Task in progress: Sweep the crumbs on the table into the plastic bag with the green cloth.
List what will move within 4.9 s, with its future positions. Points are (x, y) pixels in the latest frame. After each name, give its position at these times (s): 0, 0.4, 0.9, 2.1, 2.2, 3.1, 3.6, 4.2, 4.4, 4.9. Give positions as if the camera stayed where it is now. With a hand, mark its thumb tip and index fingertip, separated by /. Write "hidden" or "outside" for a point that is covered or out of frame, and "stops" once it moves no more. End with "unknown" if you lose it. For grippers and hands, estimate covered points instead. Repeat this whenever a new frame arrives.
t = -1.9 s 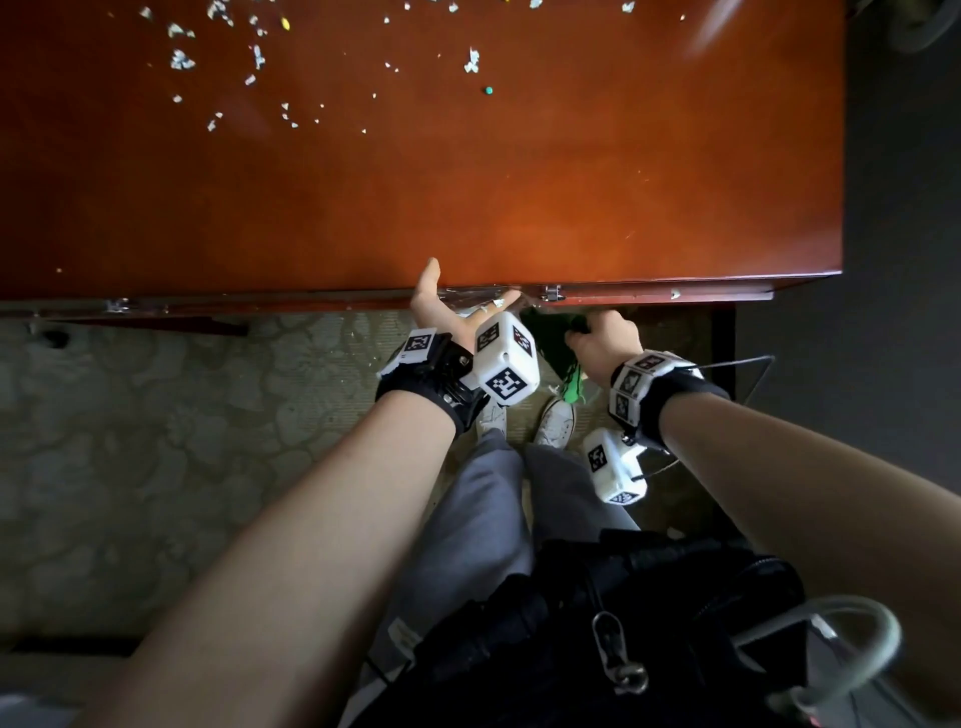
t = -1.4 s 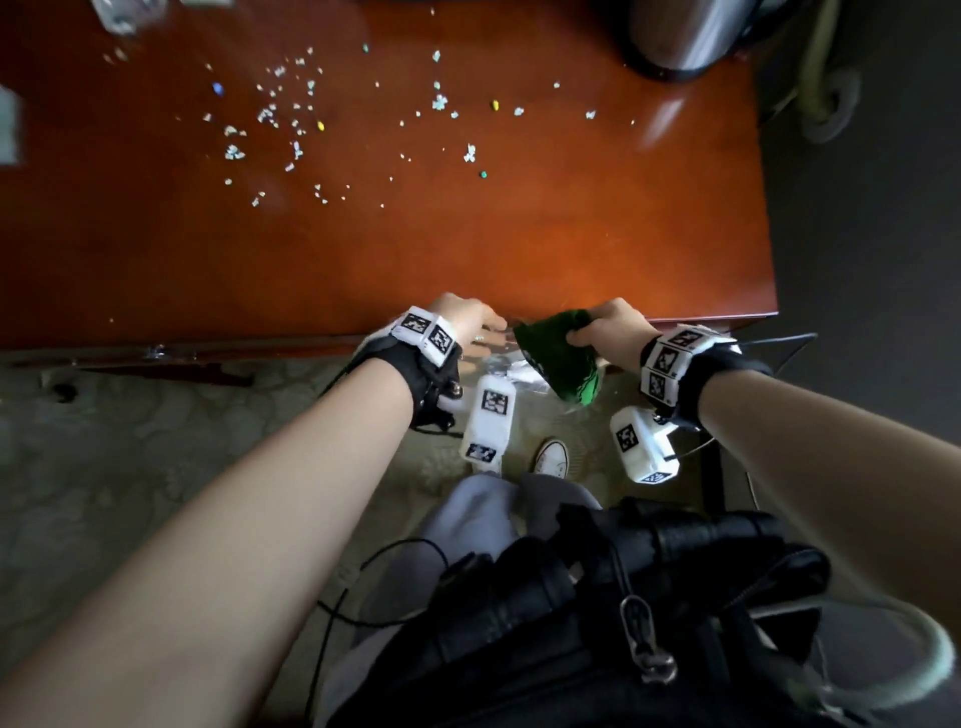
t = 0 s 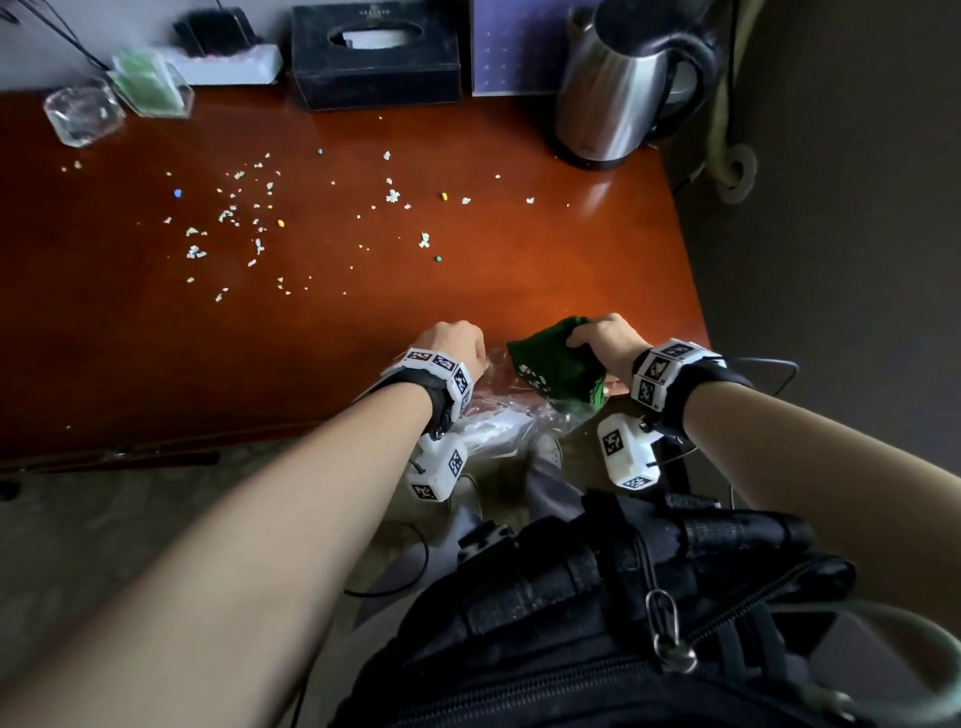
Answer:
green cloth: (556, 363) (575, 273) (593, 278) (605, 220) (604, 217) (535, 188) (546, 165) (519, 167) (531, 149) (452, 190)
clear plastic bag: (514, 410) (520, 380) (533, 380) (504, 372) (504, 371) (503, 372) (503, 367) (502, 367) (493, 373) (461, 372)
left hand: (485, 360)/(481, 365) (488, 328)/(485, 331) (488, 329)/(483, 334) (465, 327)/(459, 330) (460, 324)/(456, 326) (452, 321)/(445, 322) (452, 317)/(445, 321) (449, 315)/(444, 320) (437, 318)/(431, 326) (401, 321)/(396, 325)
right hand: (568, 341)/(570, 347) (597, 251)/(589, 251) (602, 269)/(614, 256) (588, 228)/(596, 218) (582, 222)/(595, 210) (535, 196)/(540, 181) (531, 172)/(535, 162) (525, 169)/(531, 156) (538, 156)/(543, 144) (463, 192)/(466, 181)

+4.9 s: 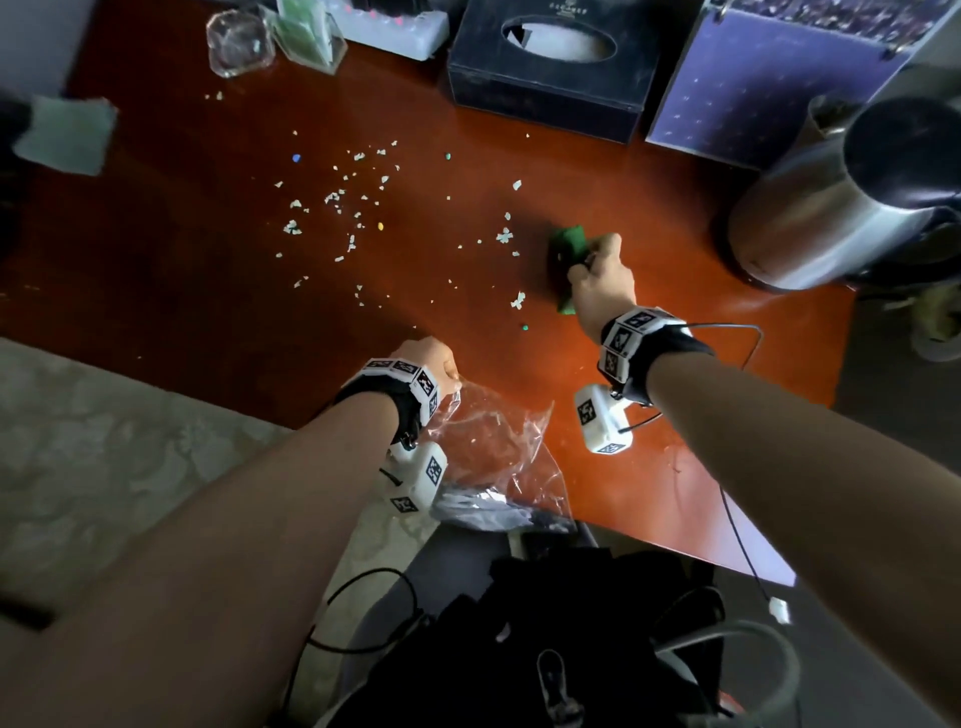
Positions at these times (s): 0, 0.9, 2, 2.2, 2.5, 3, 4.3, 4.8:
green cloth: (569, 264) (519, 140) (607, 194) (574, 241) (518, 267) (511, 246) (731, 389) (626, 371)
clear plastic bag: (499, 461) (500, 453) (496, 458) (497, 459) (494, 458) (497, 456) (509, 513) (495, 532)
white and colored crumbs: (509, 251) (514, 251) (509, 282) (509, 282) (512, 288) (496, 338) stops
left hand: (458, 381)/(453, 382) (466, 388)/(437, 383) (455, 381)/(438, 381) (453, 381)/(436, 383) (453, 383)/(440, 381) (454, 383)/(447, 380) (455, 441)/(463, 454) (441, 473)/(450, 483)
right hand: (580, 272)/(590, 257) (528, 147)/(537, 129) (614, 198)/(617, 186) (585, 242)/(596, 233) (532, 270)/(539, 255) (528, 239)/(526, 229) (756, 391)/(759, 379) (656, 369)/(653, 354)

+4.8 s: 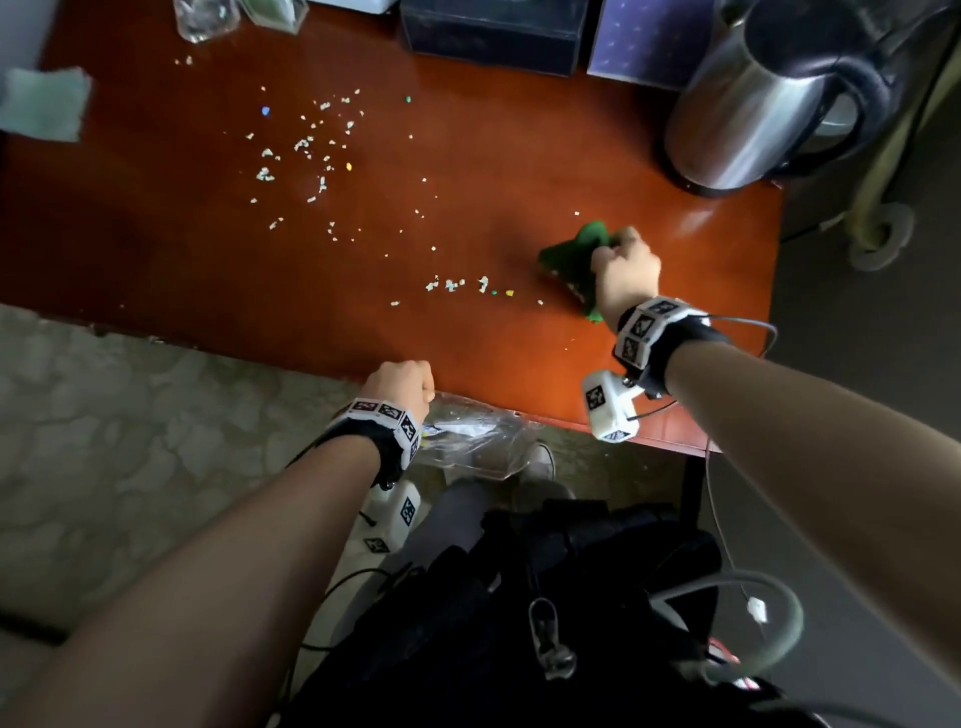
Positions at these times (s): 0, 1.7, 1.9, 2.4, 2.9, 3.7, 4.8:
green cloth: (580, 264) (536, 290) (528, 296) (505, 301) (481, 295) (463, 303) (407, 342)
clear plastic bag: (473, 435) (442, 442) (419, 438) (407, 418) (401, 419) (396, 418) (389, 417)
white and colored crumbs: (463, 285) (463, 285) (463, 285) (463, 285) (471, 282) (451, 308) (436, 321)
left hand: (419, 383)/(428, 392) (396, 397)/(407, 404) (374, 382)/(414, 392) (358, 353)/(389, 371) (348, 359)/(384, 375) (347, 358)/(385, 378) (337, 361)/(397, 368)
right hand: (605, 255)/(602, 247) (549, 297)/(557, 281) (542, 301)/(552, 284) (518, 305)/(527, 290) (498, 290)/(504, 282) (477, 296)/(481, 286) (418, 336)/(417, 331)

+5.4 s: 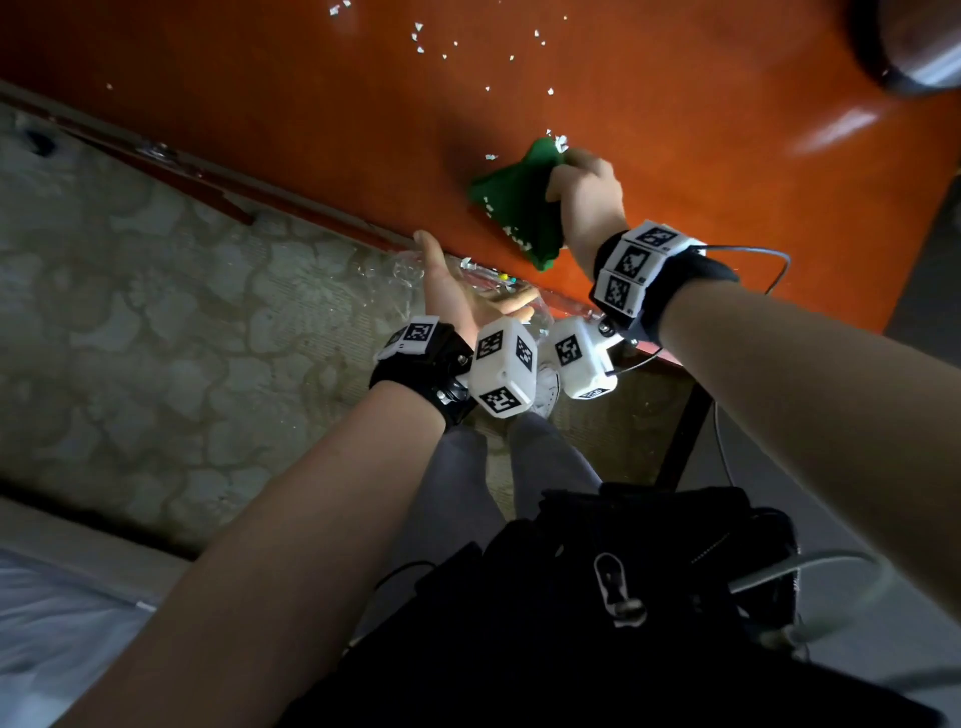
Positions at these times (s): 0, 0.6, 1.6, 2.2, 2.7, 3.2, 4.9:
green cloth: (522, 201) (535, 181) (614, 84) (528, 159) (489, 258) (542, 155) (526, 178)
clear plastic bag: (466, 306) (465, 306) (467, 303) (466, 302) (470, 310) (464, 300) (448, 296)
white and colored crumbs: (527, 210) (513, 216) (548, 144) (524, 182) (473, 284) (492, 261) (492, 261)
left hand: (427, 228)/(482, 239) (422, 229)/(456, 252) (417, 231)/(455, 252) (406, 229)/(448, 255) (416, 238)/(498, 248) (406, 229)/(442, 258) (483, 275)/(481, 270)
right hand: (547, 186)/(533, 181) (562, 175)/(559, 168) (637, 102)/(648, 76) (547, 160)/(549, 145) (505, 241)/(502, 242) (575, 143)/(576, 134) (554, 175)/(563, 169)

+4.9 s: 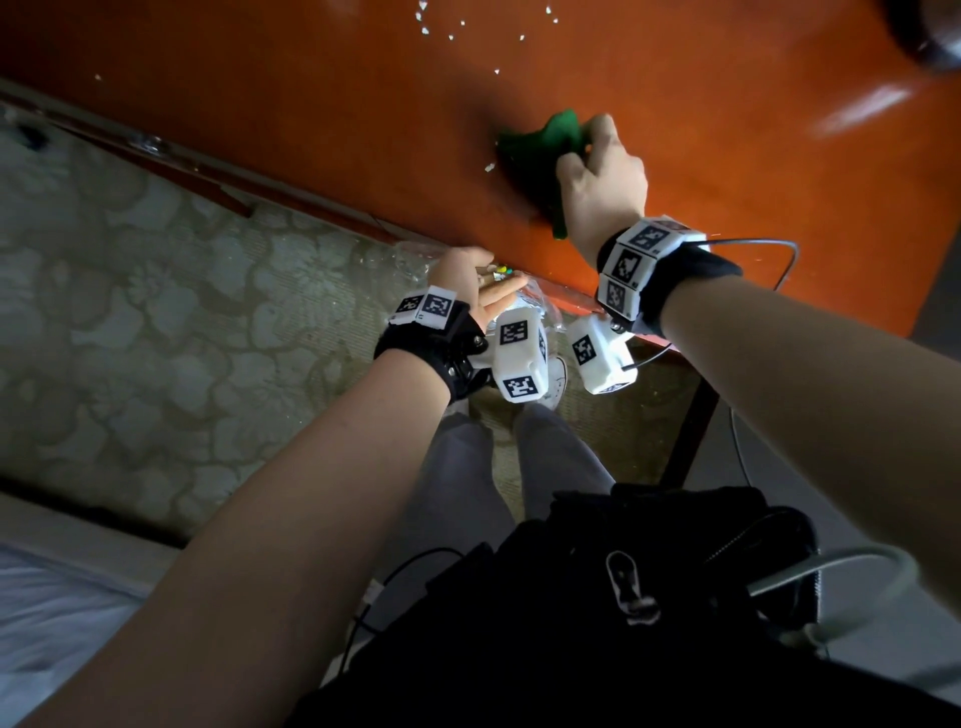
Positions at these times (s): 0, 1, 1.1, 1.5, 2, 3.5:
green cloth: (541, 168) (549, 168) (549, 171) (548, 175) (530, 190) (472, 137)
clear plastic bag: (458, 293) (471, 300) (469, 301) (468, 298) (465, 296) (418, 281)
left hand: (494, 270)/(492, 265) (467, 226)/(493, 258) (459, 224)/(488, 259) (439, 234)/(466, 263) (434, 227)/(487, 238) (383, 194)/(443, 215)
right hand: (571, 165)/(580, 157) (578, 167)/(583, 158) (579, 168)/(584, 161) (576, 175)/(583, 169) (560, 200)/(568, 187) (499, 145)/(508, 136)

